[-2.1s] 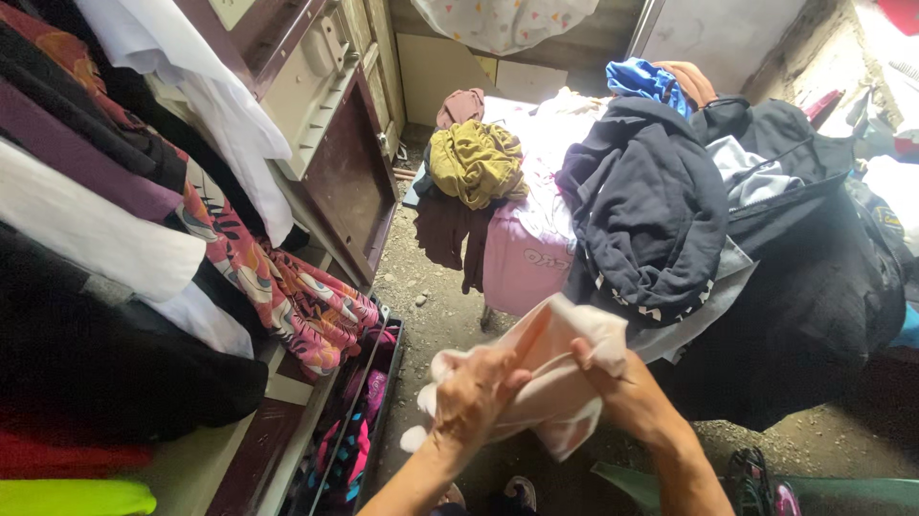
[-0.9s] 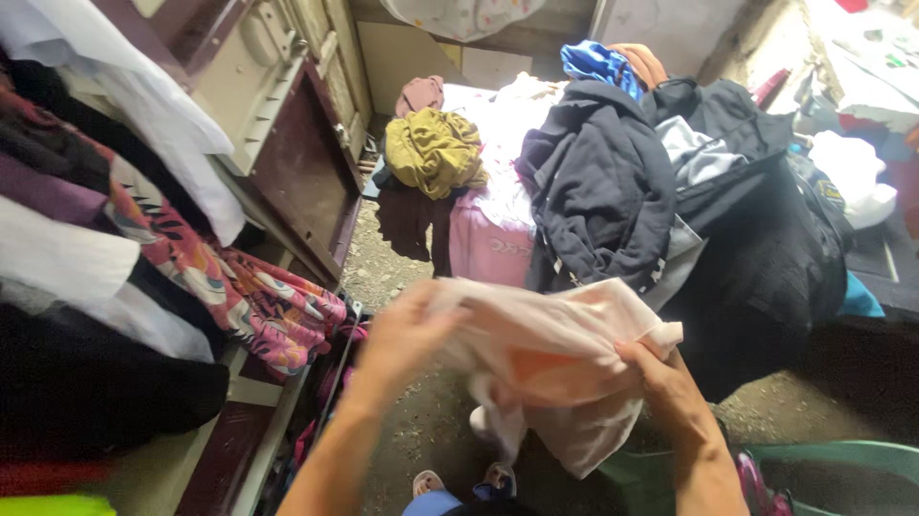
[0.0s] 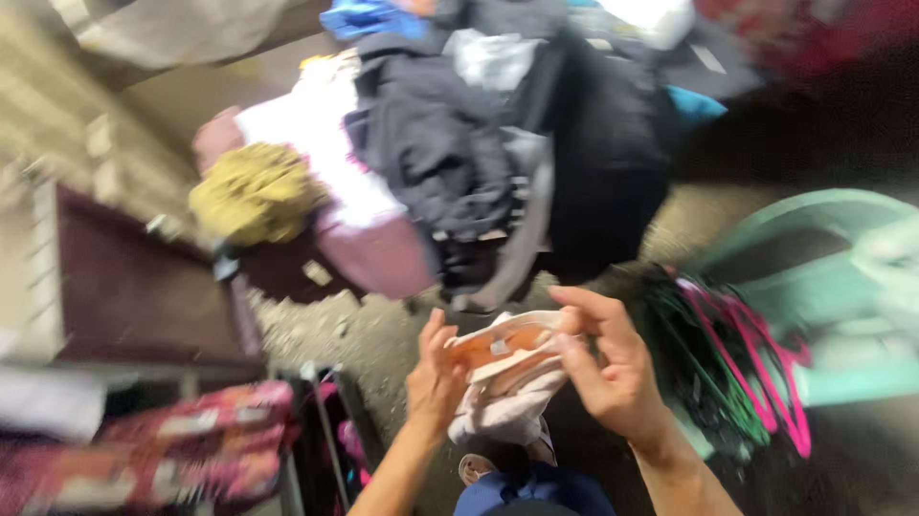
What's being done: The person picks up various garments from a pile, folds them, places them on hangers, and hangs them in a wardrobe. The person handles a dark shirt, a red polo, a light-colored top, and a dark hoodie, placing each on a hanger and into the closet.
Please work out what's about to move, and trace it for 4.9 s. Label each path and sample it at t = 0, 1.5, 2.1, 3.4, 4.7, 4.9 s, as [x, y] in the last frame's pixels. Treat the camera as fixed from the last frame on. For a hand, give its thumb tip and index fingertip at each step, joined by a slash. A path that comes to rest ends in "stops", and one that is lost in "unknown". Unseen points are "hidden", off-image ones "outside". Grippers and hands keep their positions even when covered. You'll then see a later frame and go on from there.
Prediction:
pale pink T-shirt: [505, 376] [672, 417] [737, 397] [110, 494] [98, 417] [142, 413]
pink plastic hanger: [747, 358] [711, 364] [746, 311] outside outside outside
left hand: [470, 366]/[465, 345] [721, 374]/[728, 369] [624, 320]/[656, 291] [93, 368]/[68, 389] [31, 444]/[25, 500] [38, 424]/[6, 461]
right hand: [565, 341]/[564, 293] [761, 462]/[748, 460] [910, 418]/[894, 419] [246, 392]/[224, 378] [88, 266]/[53, 257] [114, 297]/[80, 287]

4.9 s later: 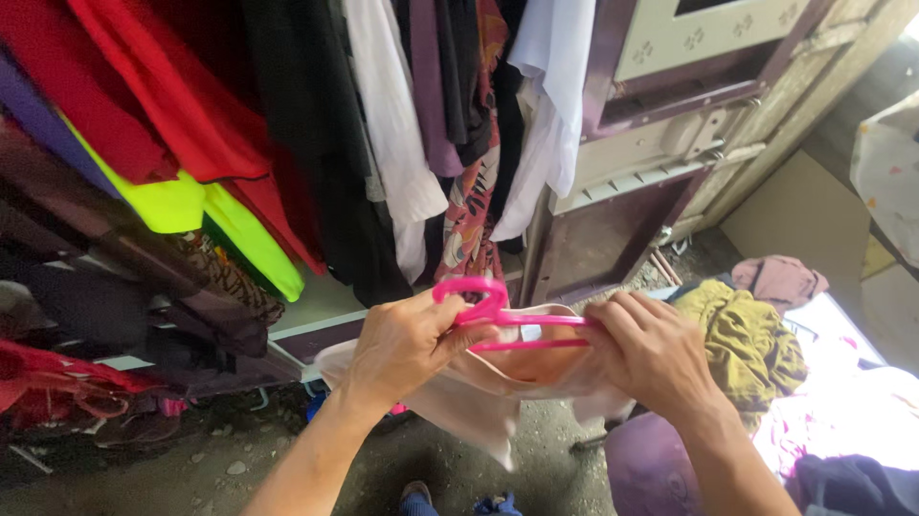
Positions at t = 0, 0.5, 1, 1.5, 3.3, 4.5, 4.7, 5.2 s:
pale pink T-shirt: [488, 390] [516, 392] [547, 382] [511, 416] [265, 26] [315, 131] hidden hidden
pink plastic hanger: [495, 321] [588, 297] [553, 307] [539, 335] outside hidden hidden hidden
left hand: [487, 335]/[461, 307] [391, 313]/[368, 309] [473, 338]/[446, 319] [450, 364]/[417, 364] outside [545, 229]/[541, 153] [724, 387]/[768, 326] [832, 461]/[888, 426]
right hand: [595, 330]/[605, 312] [667, 318]/[678, 311] [651, 320]/[662, 314] [605, 332]/[632, 268] outside [620, 321]/[630, 300] [743, 480]/[755, 468] outside

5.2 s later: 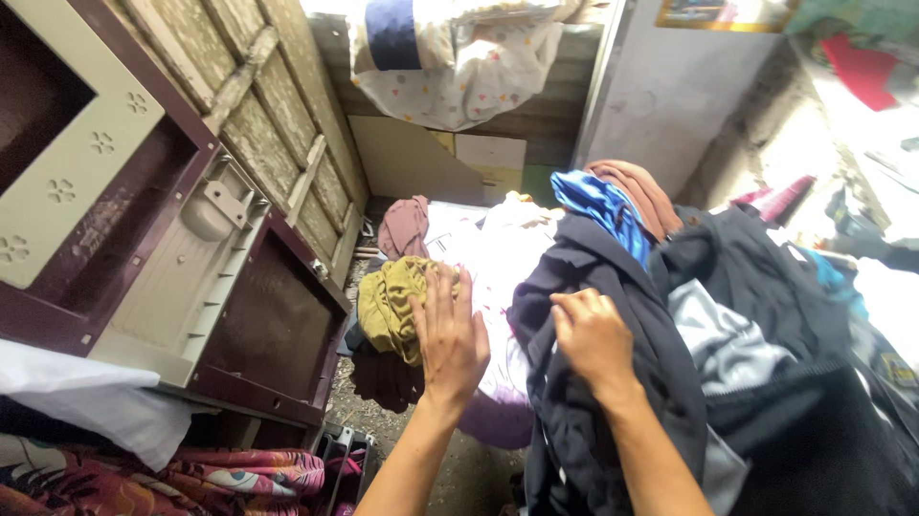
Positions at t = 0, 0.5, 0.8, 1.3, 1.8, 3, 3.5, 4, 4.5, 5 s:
black and grey zip hoodie: [740, 344] [740, 344] [740, 344] [740, 344] [714, 344] [653, 478] outside [594, 447] [583, 410] [561, 420]
navy sweatshirt with white lettering: [610, 344] [593, 348] [556, 310] [539, 306] stops
brown garment: [639, 193] [639, 193] [639, 193] [639, 193] [639, 193] [639, 193] [639, 193] [665, 289] [689, 315] [674, 288]
left hand: [474, 315]/[459, 270] [526, 298]/[514, 274] [562, 306]/[529, 262] [642, 336]/[621, 282] [674, 321]/[676, 308] [590, 421]/[621, 431] [544, 494]/[548, 454] [574, 445]/[553, 391] [525, 369]/[507, 341] [500, 405]/[508, 369]
right hand: [554, 310]/[554, 298] [593, 294]/[611, 277] [542, 331]/[545, 321] [747, 334]/[800, 338] [720, 370]/[718, 328] outside/[668, 454] [680, 467]/[703, 444] [655, 384]/[705, 386] [712, 341]/[711, 338] [640, 309]/[672, 285]

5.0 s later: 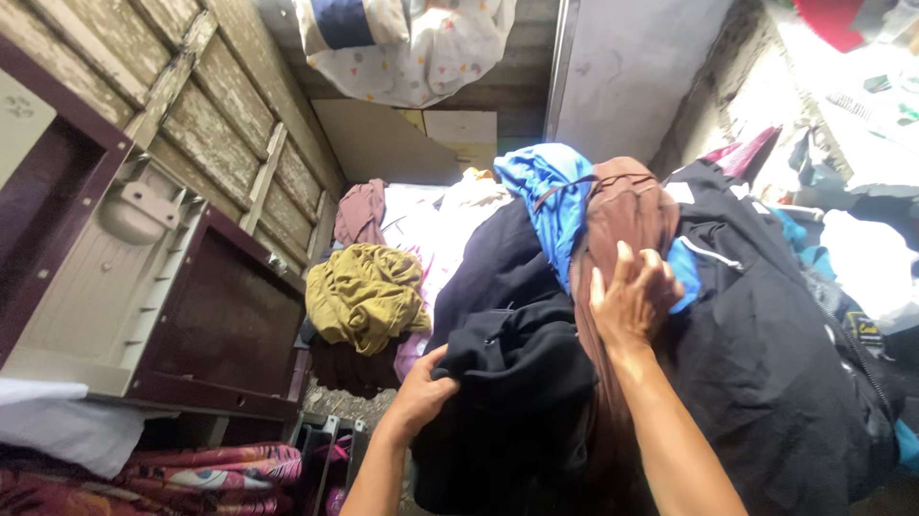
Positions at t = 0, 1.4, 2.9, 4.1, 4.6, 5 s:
black and grey zip hoodie: [514, 394] outside outside outside outside outside
brown garment: [625, 251] [637, 429] stops
left hand: [454, 383]/[464, 346] outside outside outside outside outside
right hand: [594, 275]/[624, 249] outside outside outside outside outside

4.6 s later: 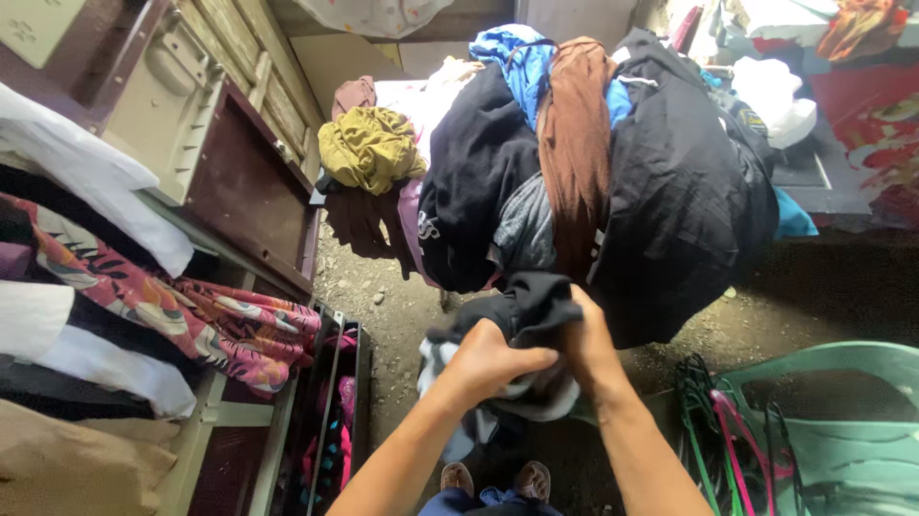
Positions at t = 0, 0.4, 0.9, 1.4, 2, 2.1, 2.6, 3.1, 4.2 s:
black and grey zip hoodie: [510, 344] [498, 366] [508, 355] [520, 374] [505, 357] [502, 357] [534, 341] [504, 329] [524, 371]
left hand: [536, 347]/[528, 345] [479, 315]/[495, 316] [500, 342]/[487, 342] [508, 332]/[527, 337] [494, 314]/[512, 321] [496, 323]/[512, 326] [491, 328]/[481, 353] [530, 329]/[523, 299] [504, 318]/[523, 332]
right hand: [554, 304]/[549, 280] [528, 343]/[524, 311] [527, 333]/[519, 311] [543, 330]/[531, 314] [526, 351]/[526, 343] [534, 358]/[535, 352] [609, 314]/[590, 305] [563, 332]/[564, 288] [563, 347]/[566, 338]

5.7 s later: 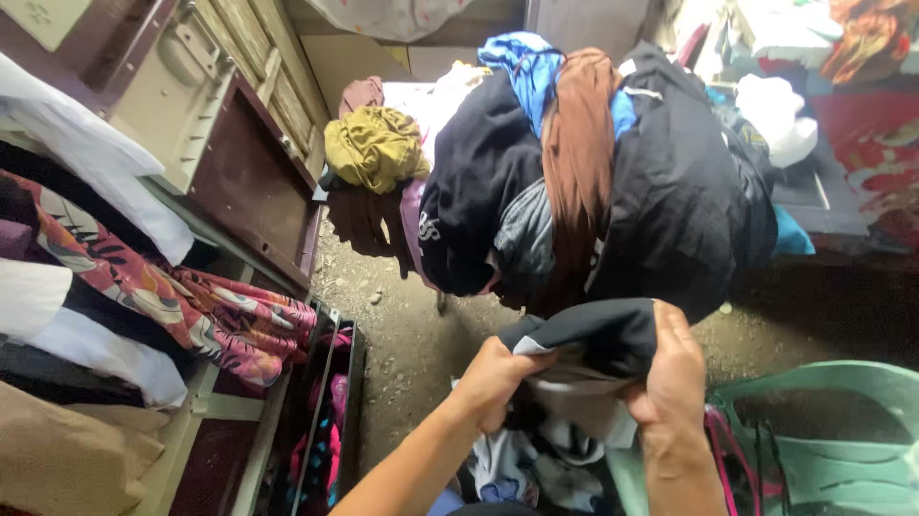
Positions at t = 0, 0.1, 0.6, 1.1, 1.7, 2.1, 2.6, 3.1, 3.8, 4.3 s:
black and grey zip hoodie: [574, 373] [576, 367] [542, 363] [552, 342] [519, 334] [533, 344] [535, 343] [552, 327] [478, 327] [552, 329]
left hand: [553, 349]/[566, 337] [553, 336]/[575, 334] [529, 303]/[547, 309] [506, 295]/[524, 310] [506, 295]/[532, 309] [532, 334]/[541, 335] [505, 323]/[528, 321] [453, 273]/[460, 276] [479, 268]/[489, 259] [530, 370]/[453, 305]
right hand: [658, 298]/[641, 298] [644, 295]/[637, 293] [570, 347]/[572, 332] [641, 311]/[626, 307] [550, 355]/[564, 335] [577, 325]/[581, 298] [559, 353]/[568, 322] [861, 330]/[870, 302] [522, 278]/[499, 283] [602, 270]/[583, 261]

